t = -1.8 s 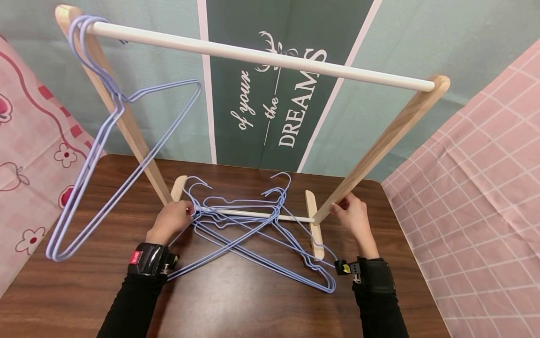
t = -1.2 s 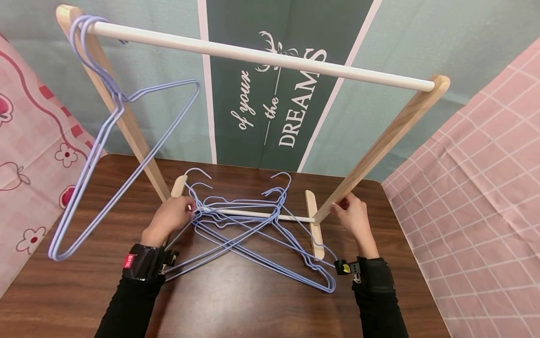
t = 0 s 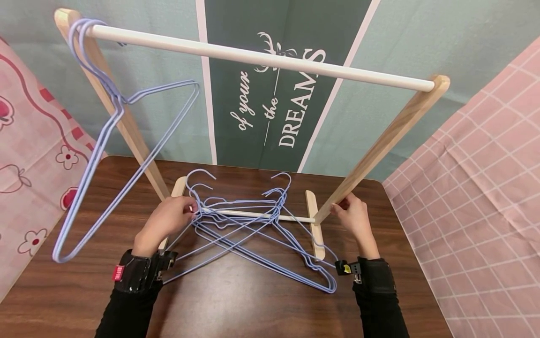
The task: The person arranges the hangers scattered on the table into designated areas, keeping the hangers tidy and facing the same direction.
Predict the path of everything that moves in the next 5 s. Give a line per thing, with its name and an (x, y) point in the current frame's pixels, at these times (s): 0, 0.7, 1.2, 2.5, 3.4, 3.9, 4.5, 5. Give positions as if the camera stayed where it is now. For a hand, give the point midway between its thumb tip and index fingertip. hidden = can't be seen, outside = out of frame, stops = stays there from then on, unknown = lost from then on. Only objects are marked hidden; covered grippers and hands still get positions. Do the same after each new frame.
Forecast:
light blue wire hanger: (208, 225) (207, 224) (204, 221) (200, 211) (190, 199) (182, 191) (172, 182) (165, 175)
left hand: (196, 215) (195, 216) (192, 213) (186, 202) (176, 188) (169, 178) (159, 167) (152, 160)

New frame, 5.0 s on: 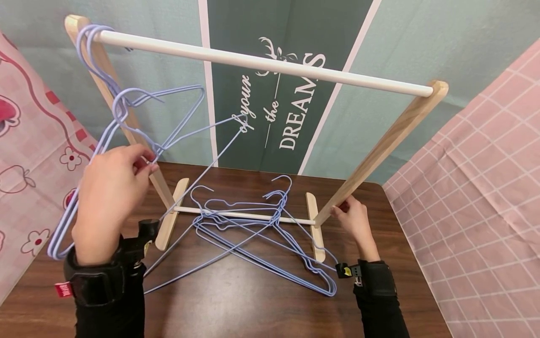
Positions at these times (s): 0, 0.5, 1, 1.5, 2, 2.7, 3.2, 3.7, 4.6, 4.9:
light blue wire hanger: (167, 176) (162, 171) (154, 163) (149, 152) (145, 141) (144, 134) (148, 143) (142, 146) (136, 142) (136, 142)
left hand: (154, 161) (149, 156) (139, 143) (130, 129) (127, 116) (129, 109) (133, 114) (135, 117) (127, 115) (130, 118)

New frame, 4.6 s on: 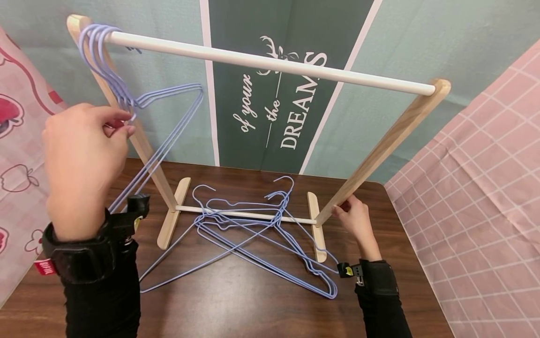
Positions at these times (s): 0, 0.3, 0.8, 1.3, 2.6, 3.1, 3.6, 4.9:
left hand: (128, 114) (131, 117) (151, 130) (171, 147) (199, 184) (201, 196) (202, 207) (202, 222)

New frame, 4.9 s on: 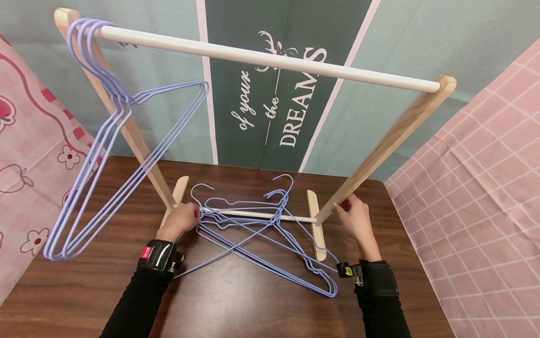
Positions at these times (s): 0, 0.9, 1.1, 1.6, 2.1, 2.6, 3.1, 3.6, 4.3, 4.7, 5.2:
light blue wire hanger: (213, 235) (213, 235) (213, 235) (213, 235) (211, 233) (210, 231) (211, 228) (211, 225) (206, 219) (203, 217) (200, 213)
left hand: (200, 222) (200, 221) (200, 221) (200, 222) (198, 221) (197, 220) (198, 219) (198, 218) (196, 214) (195, 211) (191, 207)

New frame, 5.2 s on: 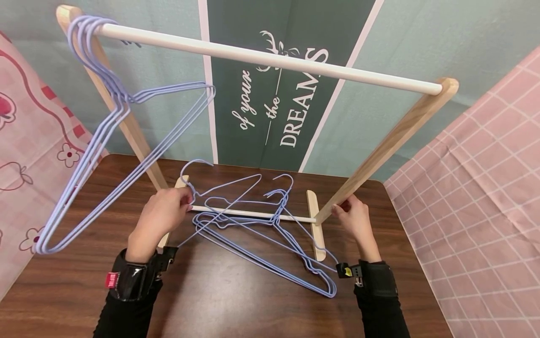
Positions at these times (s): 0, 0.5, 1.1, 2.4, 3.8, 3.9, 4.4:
light blue wire hanger: (201, 212) (199, 206) (192, 196) (172, 172) (143, 138) stops
left hand: (191, 206) (191, 202) (184, 192) (163, 160) (128, 117) (128, 114) (131, 111)

